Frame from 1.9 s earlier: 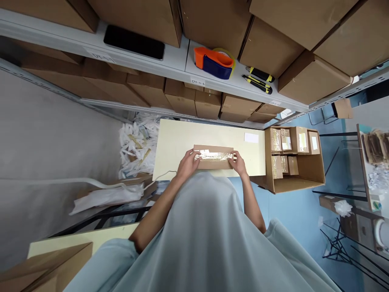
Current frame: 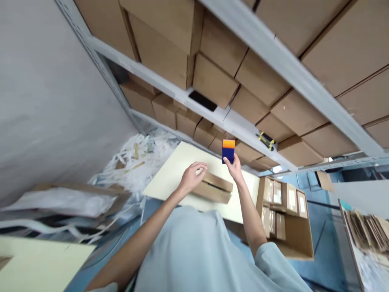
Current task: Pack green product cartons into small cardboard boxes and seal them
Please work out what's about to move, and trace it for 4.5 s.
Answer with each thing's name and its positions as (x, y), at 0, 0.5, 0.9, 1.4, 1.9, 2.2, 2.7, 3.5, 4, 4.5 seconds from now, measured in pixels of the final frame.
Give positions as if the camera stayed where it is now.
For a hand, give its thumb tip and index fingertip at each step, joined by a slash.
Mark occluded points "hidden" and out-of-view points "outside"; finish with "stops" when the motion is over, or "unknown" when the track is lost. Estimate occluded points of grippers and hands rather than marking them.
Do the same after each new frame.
small cardboard box with white label: (214, 188) (214, 188) (214, 188) (214, 188) (214, 188) (214, 188) (214, 188) (214, 188) (206, 177) (207, 181)
orange and blue tape dispenser: (229, 151) (219, 174) (213, 187) (214, 189) (218, 189) (220, 191) (222, 201) (218, 186) stops
left hand: (203, 171)/(207, 171) (210, 185)/(211, 182) (205, 176)/(207, 172) (214, 179)/(211, 180) (218, 181)/(217, 184) (218, 184)/(220, 188) (200, 179)/(199, 180) (197, 179)/(195, 182) (198, 180)/(196, 182) (201, 181)/(199, 182)
right hand: (224, 156)/(226, 153) (214, 181)/(212, 178) (208, 194)/(208, 188) (209, 201)/(211, 194) (212, 201)/(214, 194) (211, 205)/(214, 198) (224, 207)/(227, 207) (212, 187)/(226, 190) (209, 189)/(223, 190) (208, 191)/(222, 193)

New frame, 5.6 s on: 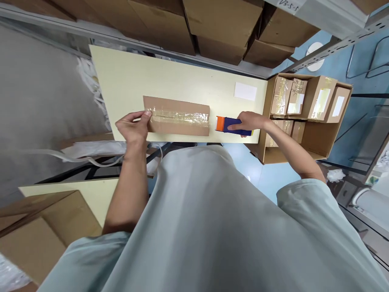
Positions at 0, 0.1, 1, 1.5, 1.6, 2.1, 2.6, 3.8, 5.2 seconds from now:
orange and blue tape dispenser: (232, 125) (233, 124) (223, 125) (201, 41) outside hidden hidden hidden hidden
left hand: (150, 114)/(149, 114) (150, 114)/(150, 114) (154, 114)/(149, 114) (189, 65)/(200, 58) (168, 13)/outside unknown
right hand: (225, 131)/(240, 135) (224, 130)/(239, 133) (220, 129)/(230, 128) (219, 67)/(226, 62) (206, 19)/(210, 13) outside (163, 39)/(157, 7) (160, 145)/(153, 134) (172, 145)/(165, 132)

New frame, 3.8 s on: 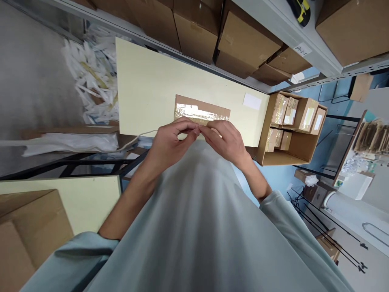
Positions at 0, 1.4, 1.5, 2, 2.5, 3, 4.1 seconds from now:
left hand: (200, 130)/(202, 132) (205, 128)/(208, 130) (205, 128)/(208, 130) (206, 128)/(207, 131) (207, 127)/(205, 132) (207, 126)/(203, 128) (153, 119)/(152, 123)
right hand: (201, 137)/(195, 127) (205, 139)/(200, 127) (206, 139)/(200, 128) (207, 137)/(200, 129) (205, 134)/(200, 126) (204, 134)/(203, 123) (173, 136)/(172, 124)

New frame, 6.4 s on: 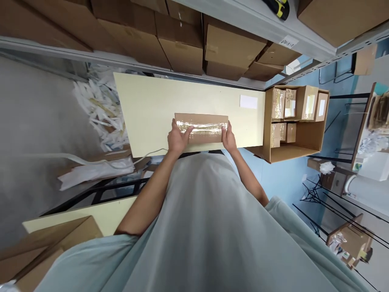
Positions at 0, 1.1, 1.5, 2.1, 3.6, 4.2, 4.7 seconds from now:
small cardboard box with white label: (202, 128) (212, 119) (202, 116) stops
orange and blue tape dispenser: outside outside outside outside outside (206, 19) (229, 139)
left hand: (194, 128)/(179, 119) (183, 131)/(182, 129) (164, 125)/(161, 121) unknown
right hand: (222, 125)/(226, 120) (230, 133)/(230, 129) (231, 133)/(231, 129) (227, 134)/(229, 126) outside (198, 45)/(205, 38) (231, 137)/(231, 142)

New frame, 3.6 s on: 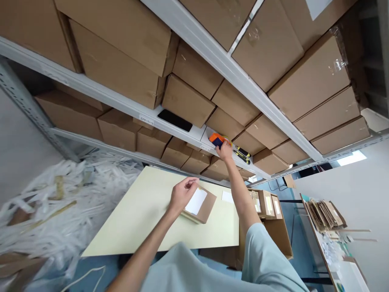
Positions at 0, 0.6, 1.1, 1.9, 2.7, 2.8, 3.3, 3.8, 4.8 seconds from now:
orange and blue tape dispenser: (218, 140) (224, 163) (219, 226) (219, 238) (228, 234) (231, 237) (227, 227) (220, 220) (217, 228)
left hand: (199, 179)/(198, 180) (202, 208)/(197, 211) (215, 227)/(212, 229) (222, 231)/(216, 233) (225, 243)/(228, 245) (228, 249)/(233, 251) (205, 246)/(205, 249) (193, 223)/(191, 224) unknown
right hand: (218, 146)/(222, 141) (220, 170)/(221, 167) (223, 222)/(222, 229) (221, 250)/(218, 240) (230, 250)/(230, 240) (233, 251)/(232, 243) (228, 239)/(231, 233) (219, 229)/(223, 221) (214, 237)/(218, 232)

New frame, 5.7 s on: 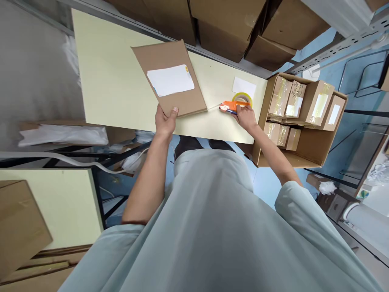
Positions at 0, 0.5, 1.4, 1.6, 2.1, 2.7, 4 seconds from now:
small cardboard box with white label: (170, 79) (166, 86) (159, 96) (160, 96) (176, 97) (171, 99) (166, 100)
orange and blue tape dispenser: (236, 105) (209, 122) (202, 132) (237, 128) (232, 112) (225, 123) (221, 108)
right hand: (231, 112)/(237, 109) (208, 132)/(211, 125) (205, 139)/(204, 132) (234, 136)/(237, 130) (233, 117)/(232, 114) (230, 127)/(225, 123) (218, 113)/(220, 113)

